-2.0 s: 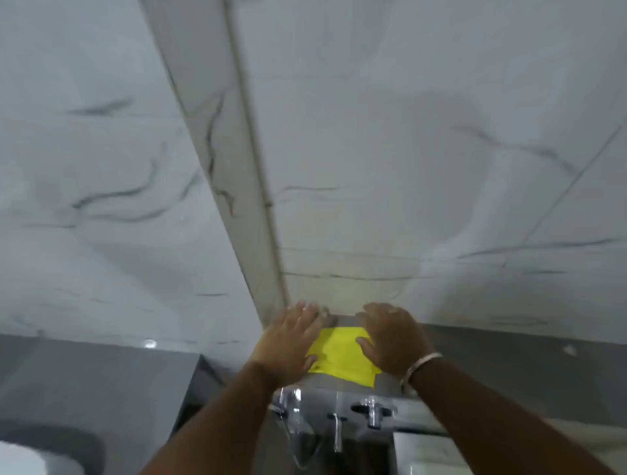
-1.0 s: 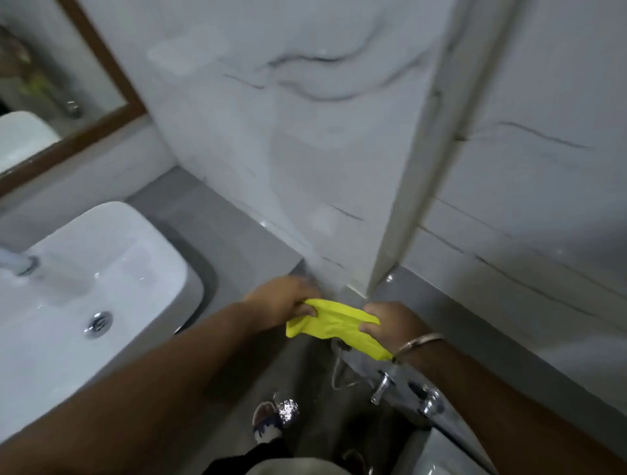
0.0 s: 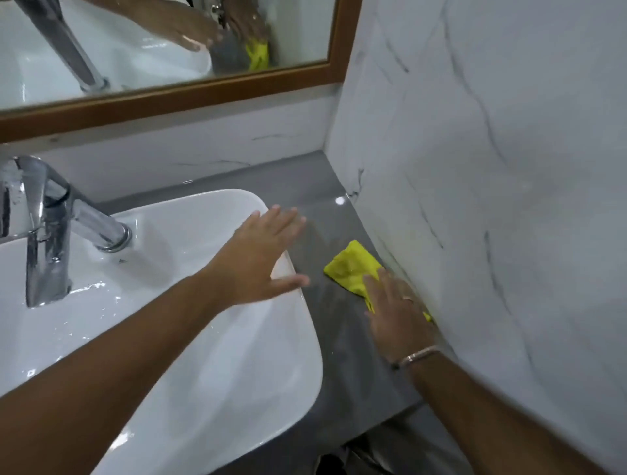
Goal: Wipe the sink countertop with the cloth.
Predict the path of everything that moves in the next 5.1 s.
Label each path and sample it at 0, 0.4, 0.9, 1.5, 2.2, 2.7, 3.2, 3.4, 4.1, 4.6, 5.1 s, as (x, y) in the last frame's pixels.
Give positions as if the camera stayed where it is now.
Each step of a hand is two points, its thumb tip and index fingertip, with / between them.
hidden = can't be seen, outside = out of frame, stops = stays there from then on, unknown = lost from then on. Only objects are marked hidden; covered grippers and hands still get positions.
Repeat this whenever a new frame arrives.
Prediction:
yellow cloth: (364, 276) (355, 248) (356, 348) (368, 349) (347, 352) (345, 404) (303, 438) (368, 372) (318, 416) (294, 444) outside
left hand: (307, 274)/(300, 217) (322, 313)/(295, 229) (323, 312)/(296, 229) (321, 314)/(296, 231) (321, 313)/(298, 233) (321, 315)/(296, 235) (209, 423)/(166, 345) outside/(29, 424) outside/(31, 423) outside outside
right hand: (372, 320)/(370, 282) (351, 262)/(346, 244) (336, 340)/(320, 327) (357, 333)/(344, 308) (326, 353)/(316, 317) (344, 408)/(326, 379) (308, 457)/(281, 433) (360, 389)/(350, 357) (292, 429)/(303, 390) (284, 454)/(298, 408) outside

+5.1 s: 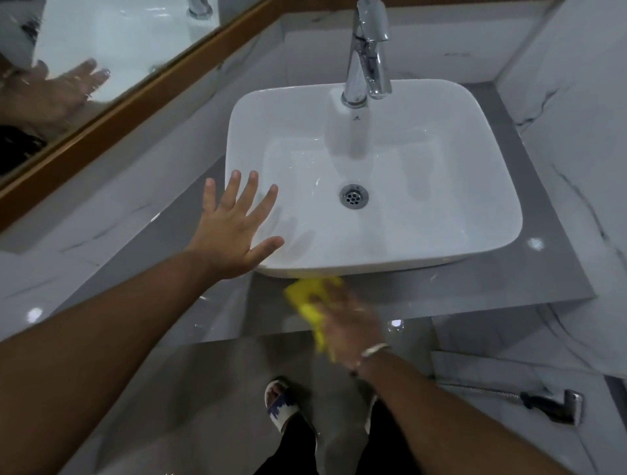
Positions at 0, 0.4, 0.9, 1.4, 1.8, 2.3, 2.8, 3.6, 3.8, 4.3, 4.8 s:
yellow cloth: (315, 306) (335, 300) (424, 284) (254, 313) (262, 315) (274, 305) (176, 276) (226, 295) (213, 237) (157, 281) (194, 314)
left hand: (284, 236)/(273, 188) (282, 233)/(271, 188) (282, 233)/(273, 187) (269, 228)/(269, 187) (261, 229)/(259, 184) (291, 325)/(274, 304) (226, 279)/(216, 251) (248, 287)/(244, 251) (223, 238)/(205, 217) (169, 288)/(151, 268) (183, 326)/(177, 307)
right hand: (343, 319)/(329, 289) (311, 315)/(308, 284) (418, 294)/(424, 270) (278, 318)/(270, 300) (300, 246)/(321, 210) (267, 245)/(272, 218) (269, 245)/(272, 224) (269, 244)/(272, 226) (270, 243)/(271, 225) (268, 247)/(273, 230) (267, 247)/(273, 230)

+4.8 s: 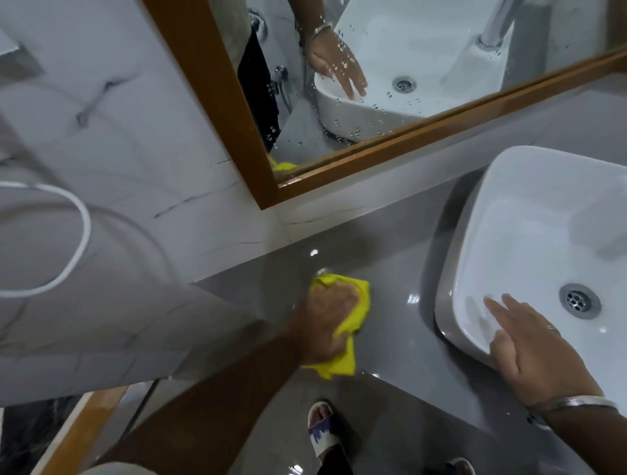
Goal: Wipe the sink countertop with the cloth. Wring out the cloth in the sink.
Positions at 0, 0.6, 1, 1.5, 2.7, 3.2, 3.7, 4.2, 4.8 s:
yellow cloth: (339, 323) (435, 386) (355, 340) (356, 353) outside outside outside outside outside
left hand: (319, 325)/(319, 303) (457, 422)/(453, 368) (363, 342)/(343, 305) (330, 338)/(339, 294) outside outside outside outside outside
right hand: (499, 332)/(489, 304) (500, 333)/(489, 298) (503, 330)/(499, 298) (358, 383)/(394, 332) outside outside outside outside outside

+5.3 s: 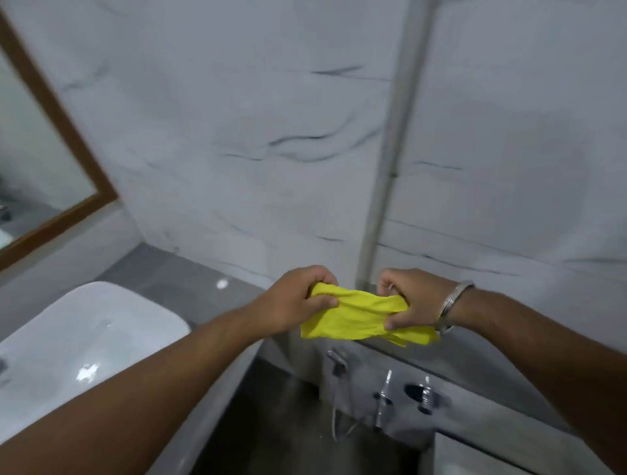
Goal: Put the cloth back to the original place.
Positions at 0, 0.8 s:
yellow cloth: (361, 316) (409, 325)
left hand: (334, 302)/(333, 294) (378, 320)/(379, 300)
right hand: (384, 325)/(381, 302) (432, 359)/(431, 325)

